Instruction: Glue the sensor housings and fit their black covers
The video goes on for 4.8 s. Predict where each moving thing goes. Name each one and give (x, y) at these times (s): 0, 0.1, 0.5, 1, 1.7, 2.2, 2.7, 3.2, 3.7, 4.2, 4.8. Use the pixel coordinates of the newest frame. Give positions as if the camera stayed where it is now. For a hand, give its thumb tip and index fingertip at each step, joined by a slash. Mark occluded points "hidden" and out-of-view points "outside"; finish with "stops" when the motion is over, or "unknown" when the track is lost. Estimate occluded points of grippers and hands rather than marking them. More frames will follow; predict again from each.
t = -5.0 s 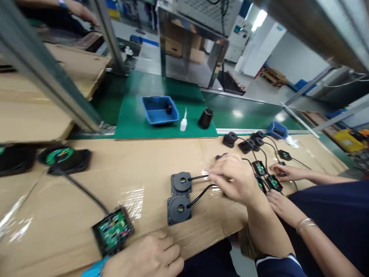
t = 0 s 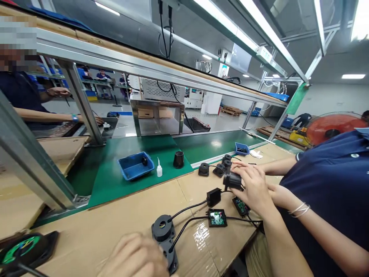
black capped sensor housing with cabled circuit box: (232, 181) (215, 190) (169, 222) (179, 225) (178, 224) (178, 225) (179, 225) (177, 223) (178, 228) (183, 239) (184, 233)
right hand: (234, 183)/(232, 172) (221, 192)/(216, 178) (179, 230)/(170, 207) (198, 226)/(177, 204) (191, 221)/(174, 216) (187, 237)/(192, 214) (185, 240)/(193, 219) (183, 235)/(188, 205) (179, 255)/(187, 207) (190, 252)/(193, 216) (191, 249)/(200, 219)

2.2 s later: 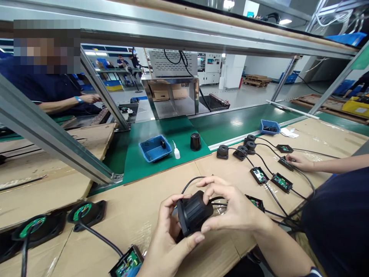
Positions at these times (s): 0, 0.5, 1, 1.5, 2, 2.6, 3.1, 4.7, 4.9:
black capped sensor housing with cabled circuit box: (194, 213) (195, 214) (193, 211) (194, 216) (199, 229) (200, 223) (197, 234) (173, 204) (165, 187)
left hand: (202, 231)/(183, 199) (204, 227)/(183, 200) (198, 227)/(183, 198) (199, 231)/(183, 202) (203, 249)/(187, 209) (197, 244)/(187, 199) (201, 256)/(191, 218) (172, 212)/(163, 194) (154, 180)/(157, 172)
right hand: (202, 232)/(208, 206) (200, 234)/(209, 212) (198, 229)/(203, 197) (195, 246)/(201, 201) (205, 250)/(208, 216) (208, 244)/(217, 216) (200, 255)/(214, 235) (268, 259)/(253, 247) (246, 191)/(237, 177)

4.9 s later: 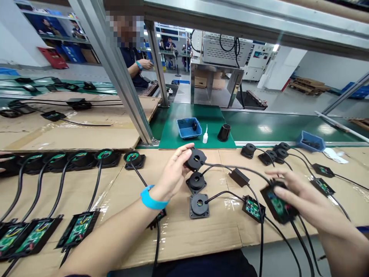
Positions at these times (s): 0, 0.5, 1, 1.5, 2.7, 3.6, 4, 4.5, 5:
black capped sensor housing with cabled circuit box: (195, 160) (188, 162) stops
black capped sensor housing with cabled circuit box: (199, 205) (199, 205) (197, 205) (200, 220) (194, 214) (194, 214) (194, 214) (194, 214) (190, 210)
black capped sensor housing with cabled circuit box: (196, 182) (196, 182) (196, 182) (196, 182) (195, 180) (194, 192) (193, 191) (195, 185) (192, 179)
left hand: (193, 149)/(192, 145) (185, 151)/(187, 151) (185, 200)/(181, 173) (202, 248)/(205, 203) (185, 191)/(194, 181) (191, 198)/(190, 179) (190, 197)/(189, 178) (191, 191)/(193, 185) (181, 180)/(183, 172)
right hand: (273, 188)/(265, 174) (230, 151)/(231, 149) (192, 222)/(193, 194) (205, 238)/(199, 192) (199, 183)/(194, 181) (194, 198)/(197, 190) (193, 197)/(196, 189) (193, 195)/(193, 183) (197, 231)/(196, 212)

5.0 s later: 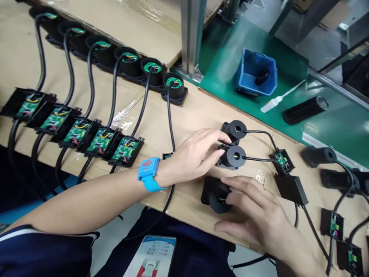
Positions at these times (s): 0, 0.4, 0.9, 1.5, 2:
black capped sensor housing with cabled circuit box: (216, 194) (223, 186) (227, 190) (223, 191) (234, 190)
left hand: (223, 152)/(229, 143) (228, 162)/(228, 155) (217, 224)/(235, 194) (227, 195)/(229, 167) (233, 141)/(231, 137)
right hand: (220, 229)/(227, 206) (221, 198)/(230, 196) (225, 214)/(252, 201) (219, 210)/(228, 202) (307, 192)/(316, 199)

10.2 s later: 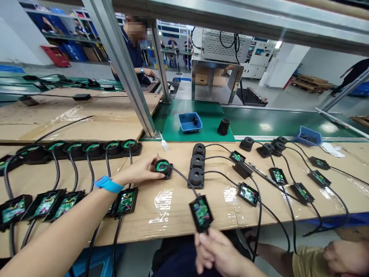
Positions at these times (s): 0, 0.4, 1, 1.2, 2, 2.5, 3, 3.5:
open sensor housing with green board and cabled circuit box: (163, 168) (189, 204) (195, 204) (198, 201) (197, 192) stops
round black cover with center hole: hidden hidden hidden hidden hidden (185, 129) (178, 193) (180, 194)
left hand: (165, 175)/(161, 167) (196, 213)/(191, 196) (197, 212)/(194, 190) (202, 211)/(195, 189) (199, 116)/(196, 115) (184, 119)/(189, 127) (182, 182)/(180, 182) (182, 198)/(184, 185)

